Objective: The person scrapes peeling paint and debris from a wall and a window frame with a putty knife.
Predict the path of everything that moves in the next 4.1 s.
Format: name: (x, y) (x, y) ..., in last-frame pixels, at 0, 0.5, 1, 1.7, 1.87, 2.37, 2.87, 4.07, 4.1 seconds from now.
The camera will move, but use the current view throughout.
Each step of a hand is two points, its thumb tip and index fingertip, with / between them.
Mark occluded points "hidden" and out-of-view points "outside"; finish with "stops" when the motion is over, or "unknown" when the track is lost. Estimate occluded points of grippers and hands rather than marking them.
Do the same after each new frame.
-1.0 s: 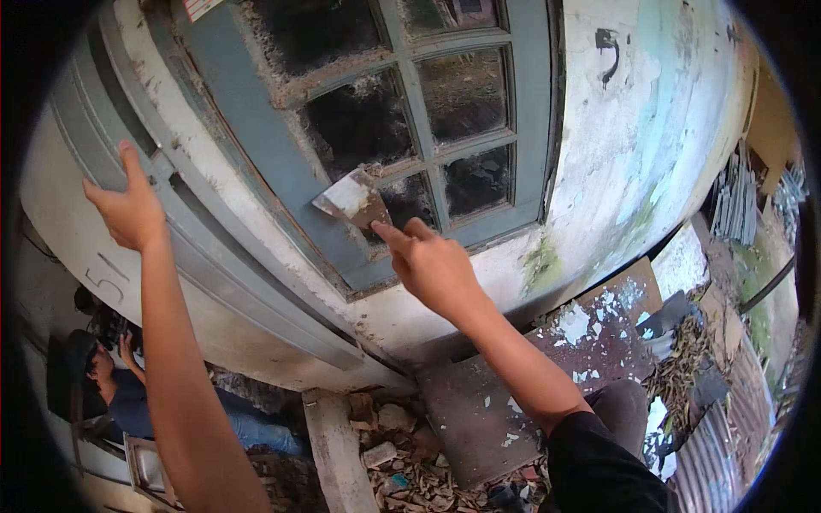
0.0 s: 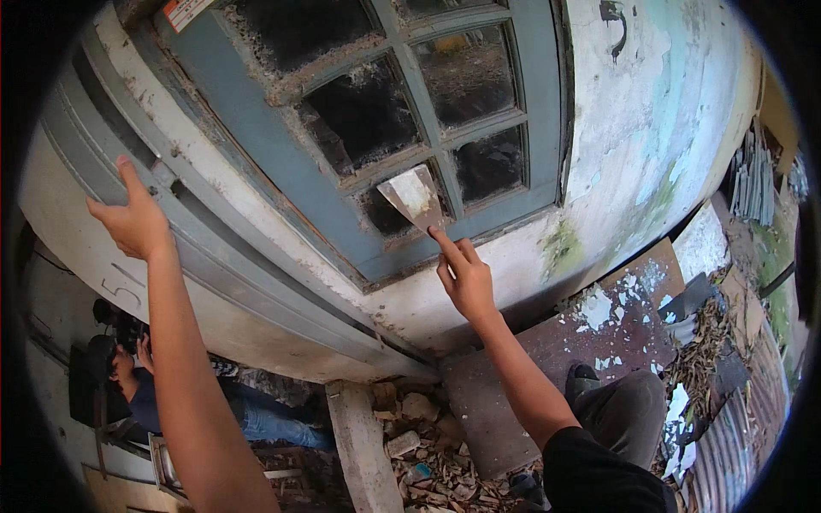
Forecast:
metal putty knife with wooden handle: (421, 209) (387, 251) (396, 222) (429, 267) (438, 272) (413, 259) (417, 265) (413, 243) (413, 237)
right hand: (443, 261)/(437, 229) (420, 295)/(404, 265) (407, 276)/(405, 242) (442, 312)/(438, 283) (450, 319)/(448, 289) (420, 305)/(420, 274) (424, 314)/(425, 282) (425, 296)/(422, 265) (427, 291)/(424, 260)

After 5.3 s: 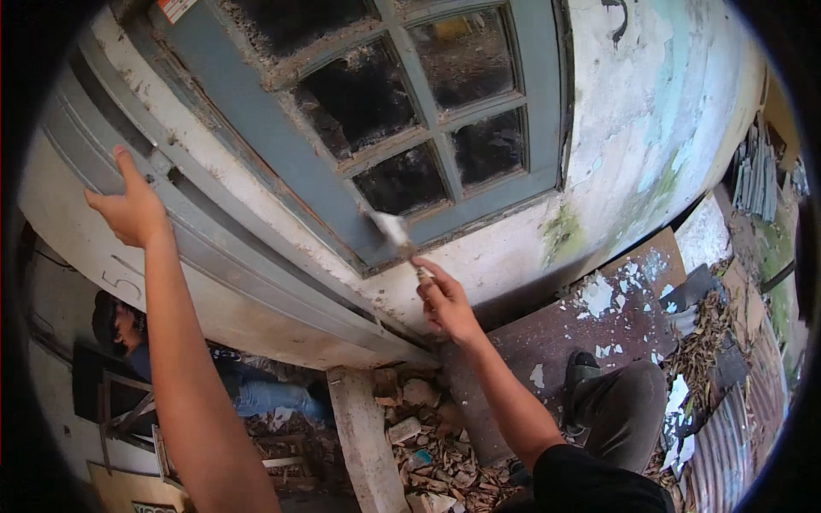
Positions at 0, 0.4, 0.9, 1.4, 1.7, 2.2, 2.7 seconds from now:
metal putty knife with wooden handle: (403, 244) (420, 249) (410, 258) (391, 250) (381, 243) (376, 243) (458, 346)
right hand: (427, 280)/(418, 260) (434, 277)/(426, 256) (422, 288)/(415, 268) (403, 284)/(397, 262) (397, 280)/(387, 256) (397, 281)/(388, 254) (466, 372)/(467, 356)

